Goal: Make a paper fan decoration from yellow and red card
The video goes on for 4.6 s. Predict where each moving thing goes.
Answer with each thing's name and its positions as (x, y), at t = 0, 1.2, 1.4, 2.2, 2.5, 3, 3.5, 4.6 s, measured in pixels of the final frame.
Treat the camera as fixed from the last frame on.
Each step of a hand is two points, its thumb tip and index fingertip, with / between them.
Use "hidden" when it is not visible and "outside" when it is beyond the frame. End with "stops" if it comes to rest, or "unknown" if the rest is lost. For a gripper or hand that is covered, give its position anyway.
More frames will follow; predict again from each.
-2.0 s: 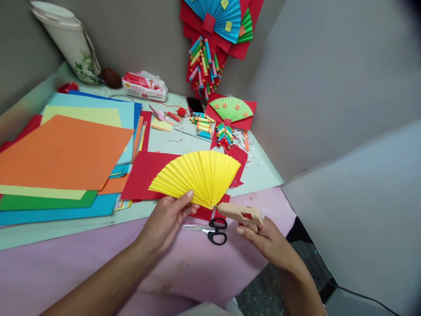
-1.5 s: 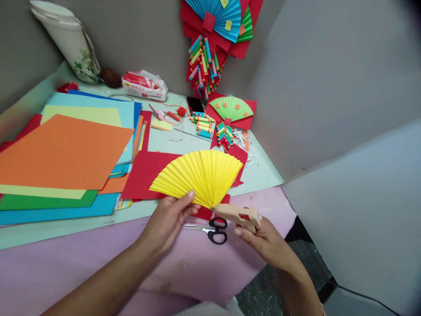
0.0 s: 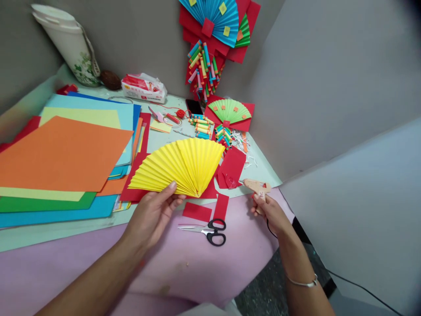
yellow pleated paper fan: (182, 166) (180, 165) (180, 164) (184, 164) (184, 166) (185, 166) (174, 162) (173, 170)
beige hot glue gun: (258, 188) (255, 179) (252, 175) (250, 183) (265, 184) (266, 190) (263, 193) (261, 196)
small pointed red card scrap: (230, 182) (230, 182) (230, 182) (231, 181) (246, 181) (249, 185) stops
left hand: (182, 186)/(180, 185) (176, 185)/(174, 182) (176, 184)/(174, 181) (176, 184)/(176, 180) (176, 185)/(176, 182) (178, 186)/(178, 183) (173, 182)/(171, 182) (174, 189)/(172, 175)
right hand: (254, 194)/(253, 201) (255, 184)/(249, 187) (254, 180)/(246, 181) (249, 188)/(249, 196) (265, 188)/(262, 197) (263, 193)/(261, 202) (262, 197)/(267, 207) (157, 203)/(175, 167)

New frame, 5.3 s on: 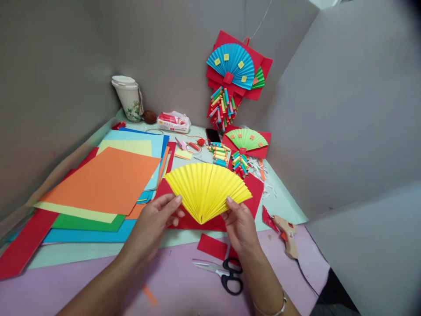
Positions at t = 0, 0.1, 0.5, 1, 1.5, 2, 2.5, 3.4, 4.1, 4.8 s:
yellow pleated paper fan: (206, 190) (205, 193) (198, 194) (198, 200) (190, 200) (185, 199) (167, 171) (151, 162) (145, 158) (139, 154)
large red card sheet: (201, 206) (201, 206) (201, 206) (201, 206) (201, 206) (201, 206) (188, 205) (247, 167) (256, 207) (214, 185)
left hand: (185, 198)/(185, 202) (189, 200)/(187, 208) (187, 202)/(185, 209) (186, 205)/(184, 212) (179, 207)/(176, 213) (175, 207)/(174, 210) (151, 189)/(146, 187) (125, 182)/(122, 178) unknown
right hand: (228, 197)/(226, 189) (227, 197)/(223, 190) (227, 201)/(223, 199) (219, 208)/(223, 202) (211, 208)/(227, 198) (212, 221)/(213, 215) (207, 230)/(197, 211) (264, 169)/(265, 171) (271, 198)/(272, 200) (236, 198)/(227, 193)

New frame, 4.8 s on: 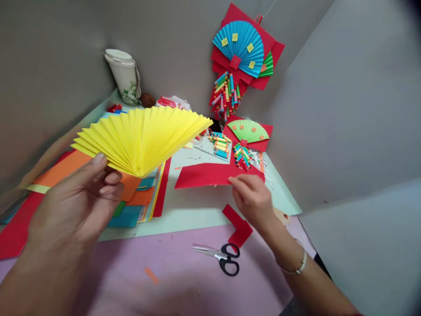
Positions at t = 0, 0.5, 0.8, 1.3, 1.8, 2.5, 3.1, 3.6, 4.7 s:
yellow pleated paper fan: (140, 139) (180, 172) (190, 181) (200, 193) stops
large red card sheet: (217, 176) (197, 198) stops
left hand: (111, 167)/(109, 155) (160, 185)/(155, 187) (174, 189)/(169, 195) (188, 198)/(183, 207) (191, 202)/(188, 207) (193, 199)/(181, 201) (193, 201)/(177, 200) (192, 202)/(178, 202) (190, 201)/(181, 204)
right hand: (238, 188)/(229, 183) (215, 215)/(206, 210) (212, 220)/(205, 213) (226, 210)/(226, 206) (221, 205)/(223, 202) stops

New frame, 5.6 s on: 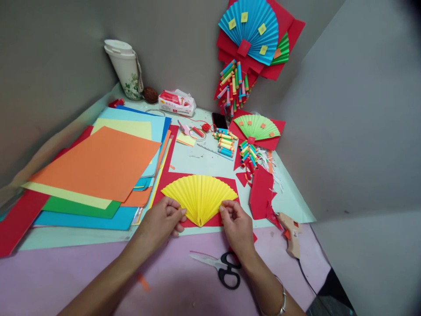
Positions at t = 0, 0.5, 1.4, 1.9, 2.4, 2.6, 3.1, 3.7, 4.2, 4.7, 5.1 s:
left hand: (187, 209)/(179, 209) (188, 211)/(180, 207) (189, 213)/(184, 209) (189, 213)/(184, 209) (188, 213)/(183, 209) (188, 213)/(184, 208) (188, 213)/(183, 208) (188, 213)/(183, 209) (169, 197)/(165, 195) (161, 199)/(159, 193) (166, 202)/(163, 197)
right hand: (222, 207)/(222, 205) (222, 209)/(221, 206) (216, 217)/(214, 208) (199, 233)/(199, 214) (201, 228)/(201, 213) (202, 227)/(201, 213) (202, 226)/(201, 212) (201, 228)/(202, 210) (220, 213)/(217, 203) unknown

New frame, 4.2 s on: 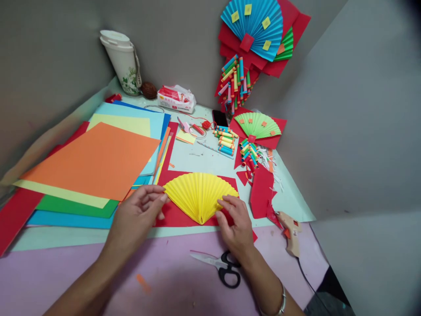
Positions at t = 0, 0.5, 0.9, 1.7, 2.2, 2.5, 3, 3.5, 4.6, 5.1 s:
left hand: (169, 196)/(165, 194) (161, 198)/(158, 192) (165, 201)/(163, 196) (176, 206)/(176, 202) (198, 224)/(202, 220) (197, 222)/(201, 222) (196, 220)/(200, 222) (196, 220)/(200, 222) (194, 221)/(201, 223) (195, 223)/(202, 212)

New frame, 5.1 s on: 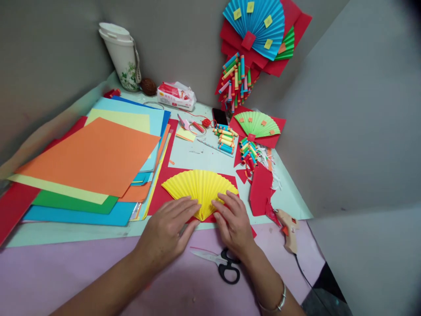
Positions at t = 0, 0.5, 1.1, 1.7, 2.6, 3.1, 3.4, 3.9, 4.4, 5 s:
yellow pleated paper fan: (200, 191) (200, 192) (200, 192) (198, 192) (196, 191) (199, 192) (200, 192) (204, 194) (206, 199) (203, 209)
large red card sheet: (196, 196) (196, 196) (196, 196) (196, 196) (196, 196) (198, 196) (199, 195) (203, 197) (204, 193) (200, 192)
left hand: (195, 219)/(202, 208) (197, 223)/(203, 207) (197, 223)/(202, 206) (200, 229)/(207, 213) (196, 227)/(204, 212) (196, 227)/(203, 212) (195, 228)/(203, 214) (198, 233)/(207, 219) (192, 227)/(202, 220) (169, 181)/(172, 166)
right hand: (219, 214)/(212, 202) (210, 218)/(202, 206) (210, 218)/(203, 207) (214, 200)/(204, 192) (205, 189)/(196, 184) (207, 162)/(210, 173) (204, 160)/(210, 173) (209, 173)/(215, 178) (218, 182)/(221, 183) (216, 198)/(218, 196)

